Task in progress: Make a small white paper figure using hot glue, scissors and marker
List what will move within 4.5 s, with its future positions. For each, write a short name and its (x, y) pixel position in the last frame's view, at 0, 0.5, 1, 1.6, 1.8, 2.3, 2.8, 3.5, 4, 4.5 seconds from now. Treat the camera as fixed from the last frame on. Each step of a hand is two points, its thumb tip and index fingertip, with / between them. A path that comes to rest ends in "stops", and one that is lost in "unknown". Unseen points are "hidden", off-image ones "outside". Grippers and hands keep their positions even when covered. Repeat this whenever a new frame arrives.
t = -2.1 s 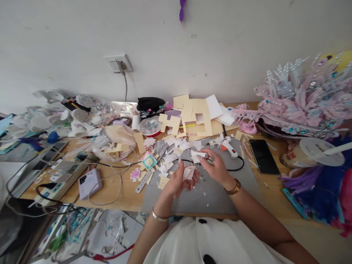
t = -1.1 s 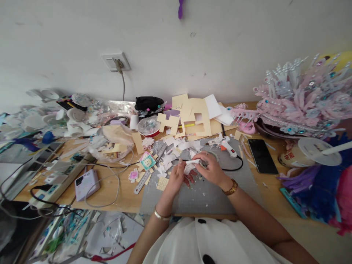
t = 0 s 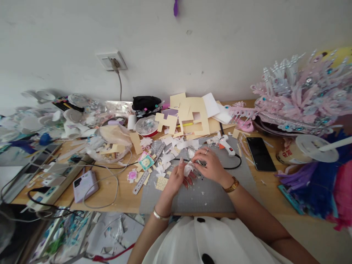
small white paper pouch: (188, 169) (187, 170) (188, 172) (188, 172) (189, 173) (188, 172) (189, 173) (190, 158) (191, 155) (192, 151)
left hand: (184, 159)/(194, 171) (182, 158)/(191, 174) (185, 159)/(193, 176) (184, 157)/(195, 174) (186, 158)/(195, 176) (183, 156)/(196, 175) (183, 155)/(197, 175) (186, 154)/(190, 157) (187, 147)/(189, 155) (186, 145)/(188, 154)
right hand: (193, 161)/(192, 164) (190, 170)/(190, 166) (190, 171)/(190, 168) (191, 174)/(189, 168) (192, 178)/(189, 171) (192, 175)/(190, 171) (193, 170)/(192, 168) (193, 156)/(191, 158) (195, 154)/(195, 155) (196, 151)/(200, 151)

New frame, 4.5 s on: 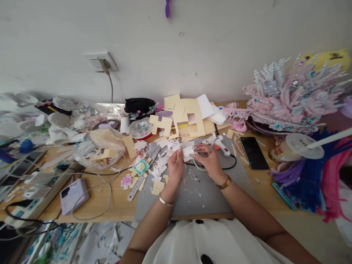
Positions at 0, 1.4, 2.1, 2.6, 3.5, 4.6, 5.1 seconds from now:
left hand: (182, 148)/(184, 156) (182, 150)/(187, 154) (193, 157)/(187, 152) (196, 161)/(189, 155) (183, 151)/(185, 158) (189, 154)/(188, 155) (187, 152)/(185, 153)
right hand: (192, 153)/(196, 153) (192, 154)/(193, 157) (194, 152)/(195, 151) (195, 150)/(196, 154) (194, 153)/(195, 156) (196, 150)/(199, 156) (199, 146)/(196, 152)

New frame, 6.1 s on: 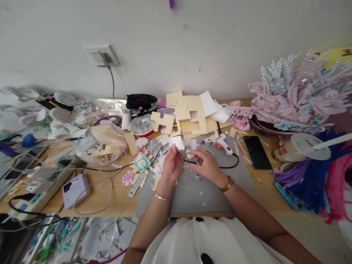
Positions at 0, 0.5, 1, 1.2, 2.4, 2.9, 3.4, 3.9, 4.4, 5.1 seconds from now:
small white paper pouch: (177, 143) (191, 149) (188, 159) (189, 158) (196, 168) (196, 169) (196, 169) (196, 168) stops
white hot glue gun: (223, 144) (223, 144) (223, 144) (221, 141) (213, 144) (213, 145) (213, 145) (213, 145) (214, 145) (216, 144)
left hand: (177, 145)/(175, 148) (195, 158)/(192, 150) (200, 164)/(198, 160) (201, 162)/(200, 158) (206, 180)/(206, 173) (206, 182)/(206, 174) (204, 184)/(205, 174) stops
right hand: (187, 165)/(186, 156) (199, 149)/(197, 150) (203, 148)/(200, 145) (217, 143)/(224, 135) (213, 153)/(217, 144) (215, 152)/(216, 145) (215, 152)/(216, 146) (217, 152)/(216, 146) (219, 150)/(218, 145) (222, 149)/(219, 145)

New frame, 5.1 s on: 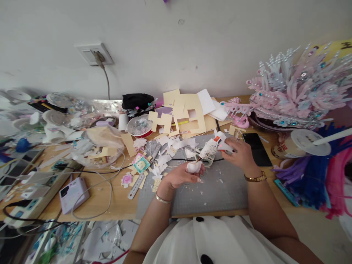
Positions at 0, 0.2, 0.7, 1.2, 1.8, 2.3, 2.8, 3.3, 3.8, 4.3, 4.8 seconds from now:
left hand: (204, 183)/(204, 172) (203, 183)/(203, 171) (202, 182)/(202, 171) (201, 182)/(200, 170) (201, 170)/(204, 166) (202, 168)/(206, 169) (201, 168)/(205, 169) (200, 168)/(204, 168) (200, 168)/(202, 168) (199, 171)/(201, 168) (201, 173)/(203, 171)
right hand: (222, 148)/(219, 144) (223, 148)/(220, 144) (224, 147)/(221, 143) (224, 147)/(221, 142) (221, 147)/(222, 140) (217, 148)/(217, 143) (219, 148)/(218, 143) (220, 147)/(219, 143) (222, 146)/(220, 142) (223, 146)/(222, 141) (215, 149)/(215, 145)

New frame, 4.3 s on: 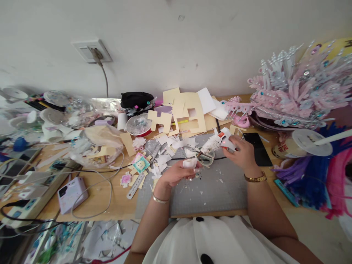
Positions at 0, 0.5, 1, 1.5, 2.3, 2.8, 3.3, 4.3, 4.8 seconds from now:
small white paper pouch: (190, 164) (193, 165) (193, 165) (192, 165) (189, 159) (187, 158) (192, 161) (195, 155) (196, 155)
white hot glue gun: (220, 139) (211, 144) (211, 144) (213, 143) (225, 135) (230, 138) (225, 143) (227, 144) (227, 144)
left hand: (199, 171)/(201, 168) (201, 173)/(203, 171) (201, 174)/(202, 171) (201, 173)/(202, 171) (198, 165)/(197, 161) (200, 162)/(192, 160) (206, 171)/(200, 164) (191, 154)/(188, 152) (191, 154)/(190, 153)
right hand: (224, 146)/(222, 141) (215, 149)/(215, 145) (215, 149)/(215, 145) (218, 148)/(217, 145) (220, 146)/(228, 136) (225, 143)/(234, 144) (216, 147)/(223, 139) (202, 155)/(200, 154) (201, 156)/(201, 153)

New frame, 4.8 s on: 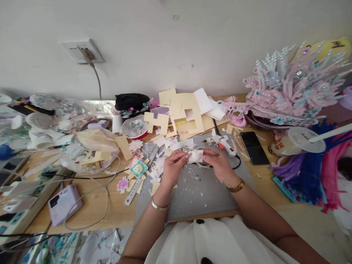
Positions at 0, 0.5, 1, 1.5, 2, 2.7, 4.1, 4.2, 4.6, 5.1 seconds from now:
left hand: (190, 156)/(189, 155) (191, 157)/(191, 156) (192, 157)/(192, 155) stops

